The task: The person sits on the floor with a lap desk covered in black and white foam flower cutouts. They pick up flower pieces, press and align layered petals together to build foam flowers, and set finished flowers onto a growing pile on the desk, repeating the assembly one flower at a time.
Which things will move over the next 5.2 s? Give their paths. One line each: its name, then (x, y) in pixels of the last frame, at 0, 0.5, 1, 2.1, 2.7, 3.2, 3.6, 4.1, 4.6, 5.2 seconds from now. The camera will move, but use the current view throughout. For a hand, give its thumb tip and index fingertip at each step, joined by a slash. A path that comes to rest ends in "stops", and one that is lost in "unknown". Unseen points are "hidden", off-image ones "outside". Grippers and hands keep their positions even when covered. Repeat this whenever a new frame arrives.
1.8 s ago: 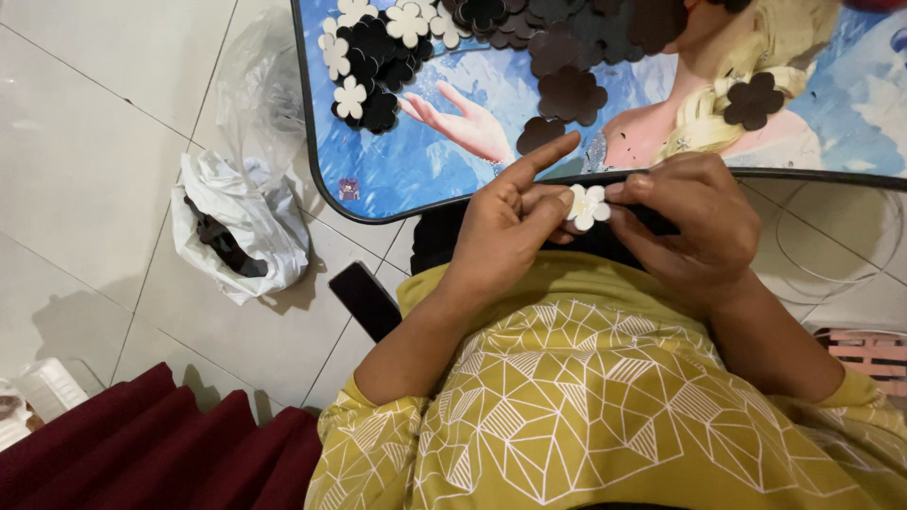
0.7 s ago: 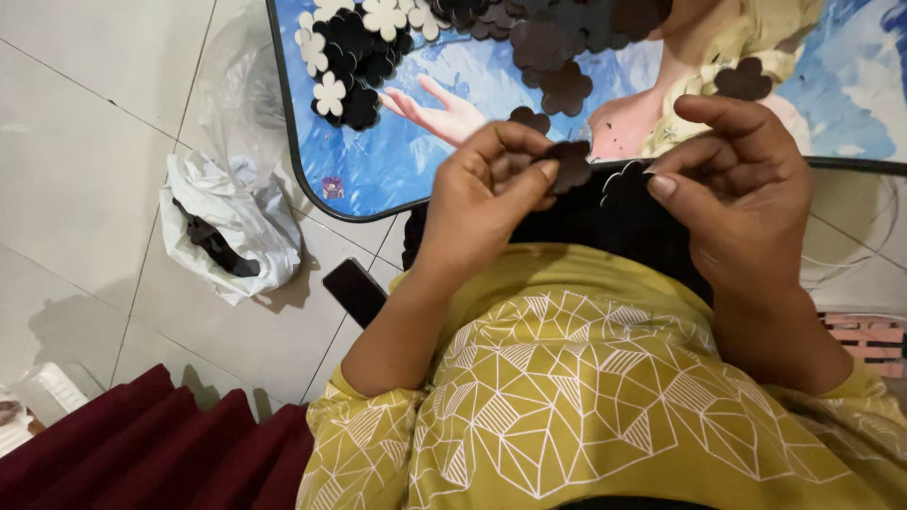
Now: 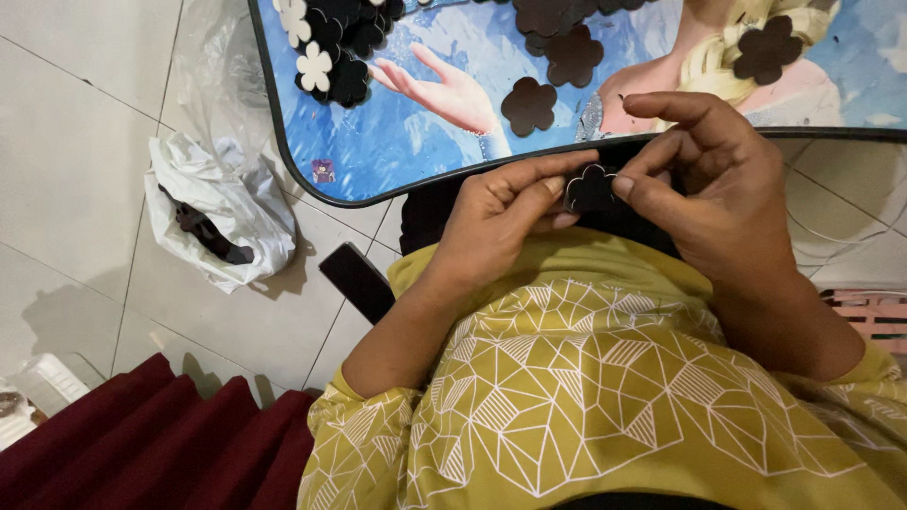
small black flower cutout with white back: (591, 190) (590, 187) (583, 184) (574, 180) (579, 178) (596, 172) (595, 170) (593, 175) (555, 69) hidden
brown flower cutout: (585, 190) (587, 189) (582, 186) (573, 183) (579, 180) (595, 174) (594, 171) (594, 176) (556, 70) hidden
left hand: (557, 182)/(587, 158) (548, 179)/(585, 152) (578, 200)/(578, 138) (565, 188)/(564, 127) (579, 197)/(570, 124) (597, 229)/(569, 107) (584, 193)/(560, 105) (583, 195)/(569, 117) (541, 85)/outside outside
right hand: (624, 183)/(635, 109) (621, 179)/(635, 106) (616, 184)/(634, 118) (633, 172)/(656, 99) (607, 188)/(626, 107) (626, 173)/(646, 94) (623, 175)/(643, 101) (607, 198)/(625, 105) (619, 189)/(653, 78) (747, 59)/outside

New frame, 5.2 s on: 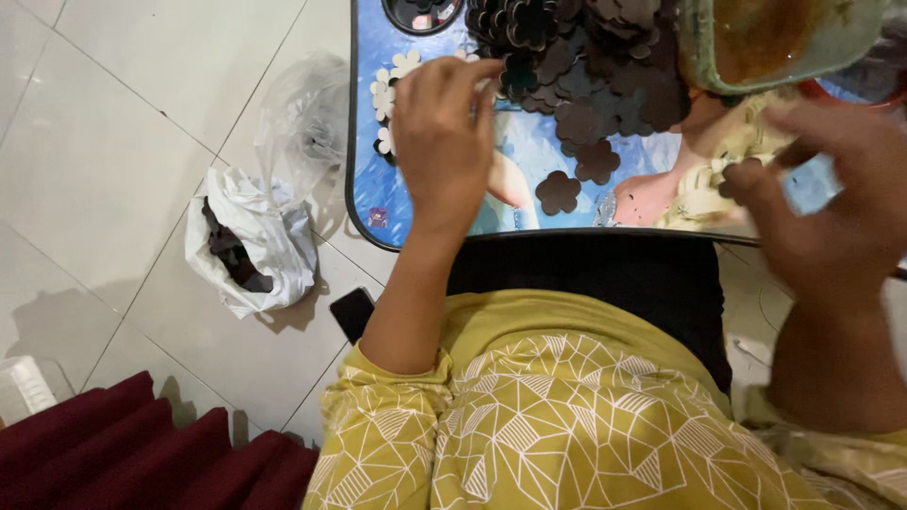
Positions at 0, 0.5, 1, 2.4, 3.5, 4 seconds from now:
left hand: (490, 87)/(490, 67) (481, 97)/(468, 50) (481, 155)/(474, 115) (579, 136)/(566, 108) (488, 166)/(485, 143) (551, 250)/(555, 190)
right hand: (725, 182)/(761, 136) (692, 137)/(766, 52) (670, 120)/(743, 36) (663, 286)/(666, 211) (626, 267)/(611, 240) (608, 264)/(583, 249)

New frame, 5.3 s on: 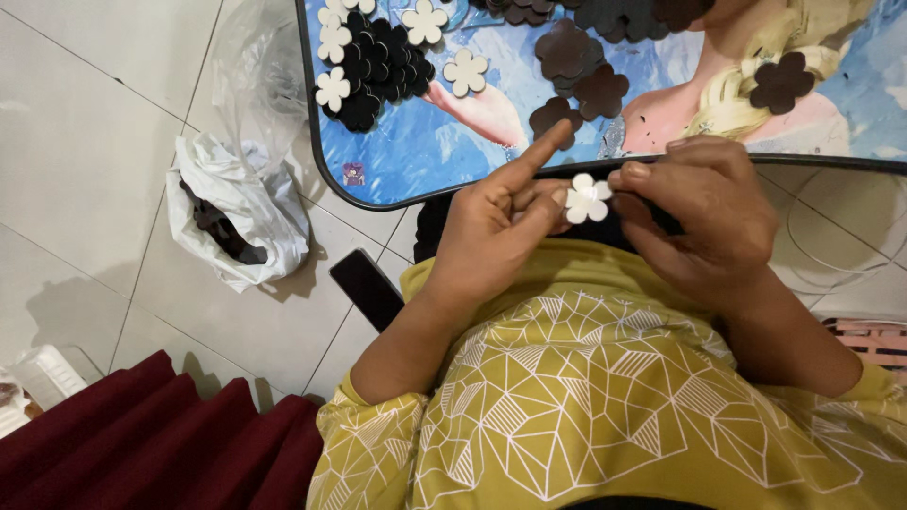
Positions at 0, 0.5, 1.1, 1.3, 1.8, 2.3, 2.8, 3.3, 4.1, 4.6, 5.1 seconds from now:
small black flower cutout with white back: (587, 198) (620, 170) (637, 170) (658, 179) (622, 213) (613, 211) (615, 207) (603, 197) (599, 198) (601, 210) (600, 190)
brown flower cutout: (601, 91) (601, 91) (615, 96) (624, 143) (601, 211) (605, 208) (610, 204) (601, 198) (598, 200) (600, 212) (599, 192)
left hand: (560, 197)/(562, 124) (550, 82)/(545, 44) (609, 96)/(604, 75) (609, 132)/(609, 118) (591, 194)/(615, 147) (585, 195)/(602, 138) (591, 200)/(597, 136) (591, 201)/(578, 130) (601, 217)/(581, 131) (595, 206)/(580, 131) (594, 204)/(580, 131)
right hand: (621, 190)/(631, 169) (647, 176)/(687, 122) (666, 173)/(717, 108) (695, 178)/(742, 105) (657, 203)/(670, 123) (643, 205)/(660, 122) (641, 198)/(664, 125) (645, 191)/(675, 117) (633, 202)/(650, 121) (633, 208)/(643, 126) (623, 216)/(650, 118)

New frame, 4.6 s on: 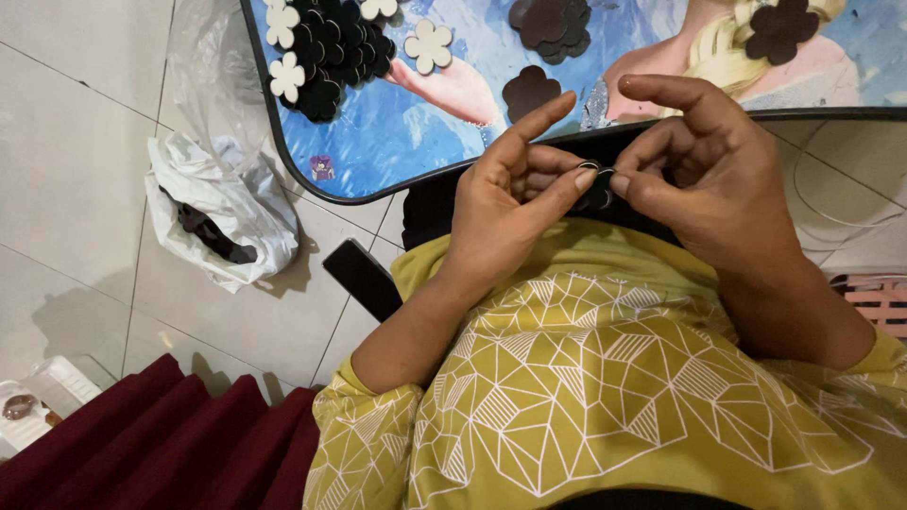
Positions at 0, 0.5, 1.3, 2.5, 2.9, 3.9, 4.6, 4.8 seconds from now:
small black flower cutout with white back: (592, 186) (589, 165) (595, 175) (599, 180) (595, 177) (597, 140) hidden hidden
brown flower cutout: (592, 187) (590, 166) (595, 176) (600, 179) (596, 177) (597, 141) hidden hidden
left hand: (585, 182)/(565, 100) (583, 180)/(564, 100) (593, 199)/(591, 127) (588, 192)/(577, 127) (589, 190)/(578, 125) (577, 142)/(565, 71) (444, 58)/(413, 8) (447, 68)/(425, 29)
right hand: (626, 181)/(632, 90) (616, 191)/(640, 81) (627, 173)/(634, 81) (625, 177)/(637, 87) (625, 173)/(637, 80) (638, 162)/(700, 36) (659, 134)/(662, 79) (649, 146)/(649, 95)

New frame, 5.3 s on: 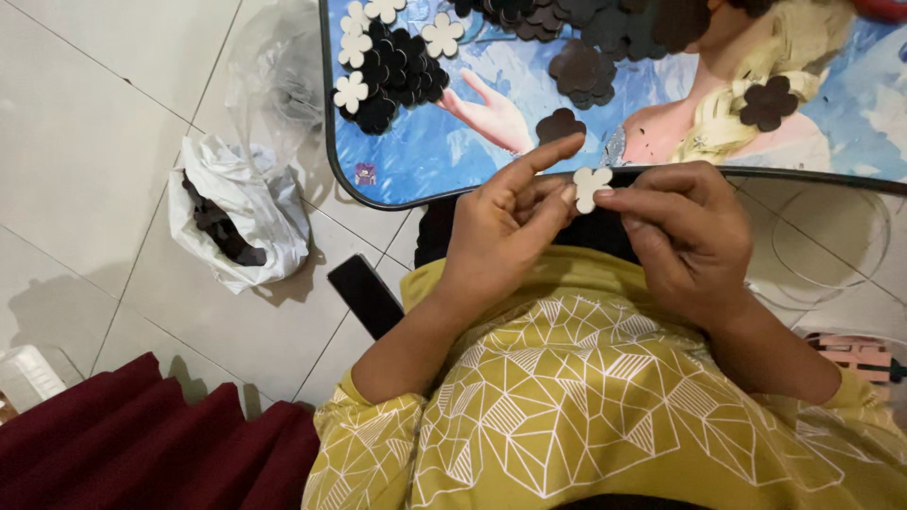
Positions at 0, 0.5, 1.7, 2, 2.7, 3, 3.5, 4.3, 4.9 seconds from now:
small black flower cutout with white back: (591, 187) (589, 192) (626, 186) (612, 164) (603, 127) (607, 140) (594, 137) (608, 132) (612, 204)
brown flower cutout: (578, 68) (578, 68) (579, 65) (583, 73) (572, 53) (591, 75) (585, 71) (546, 61) (588, 185)
left hand: (567, 194)/(573, 140) (567, 203)/(568, 139) (565, 88)/(559, 36) (568, 104)/(570, 71) (552, 62)/(541, 49) (571, 94)/(560, 83) (575, 98)/(569, 88) (505, 77)/(509, 65) (566, 188)/(571, 141)
right hand: (630, 213)/(613, 195) (618, 215)/(593, 193) (650, 195)/(706, 142) (632, 167)/(664, 104) (621, 122)/(652, 32) (624, 136)/(657, 51) (618, 130)/(639, 33) (634, 123)/outside (642, 194)/(684, 100)

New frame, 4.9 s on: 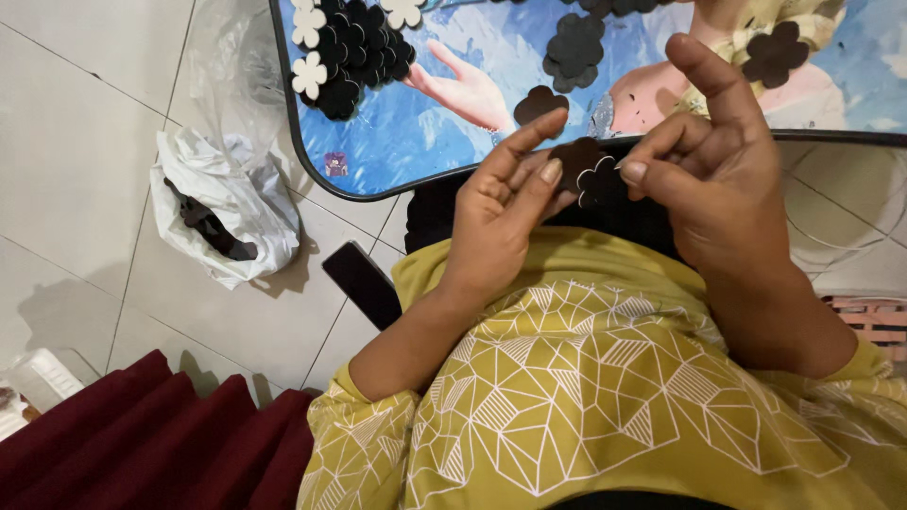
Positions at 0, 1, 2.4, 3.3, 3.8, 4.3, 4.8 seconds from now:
small black flower cutout with white back: (602, 183) (585, 168) (570, 177) (572, 179) (576, 176) (585, 169) (587, 167)
brown flower cutout: (577, 162) (581, 166) (570, 179) (572, 182) (576, 178) (584, 169) (587, 169)
left hand: (553, 166)/(557, 113) (559, 178)/(558, 124) (572, 187)/(560, 126) (575, 186)/(563, 131) (571, 183)/(559, 129) (540, 157)/(554, 119) (571, 182)/(556, 124)
right hand: (635, 167)/(680, 57) (618, 157)/(677, 56) (607, 181)/(654, 69) (624, 161)/(665, 65) (605, 180)/(648, 74) (616, 165)/(656, 68) (618, 165)/(654, 65)

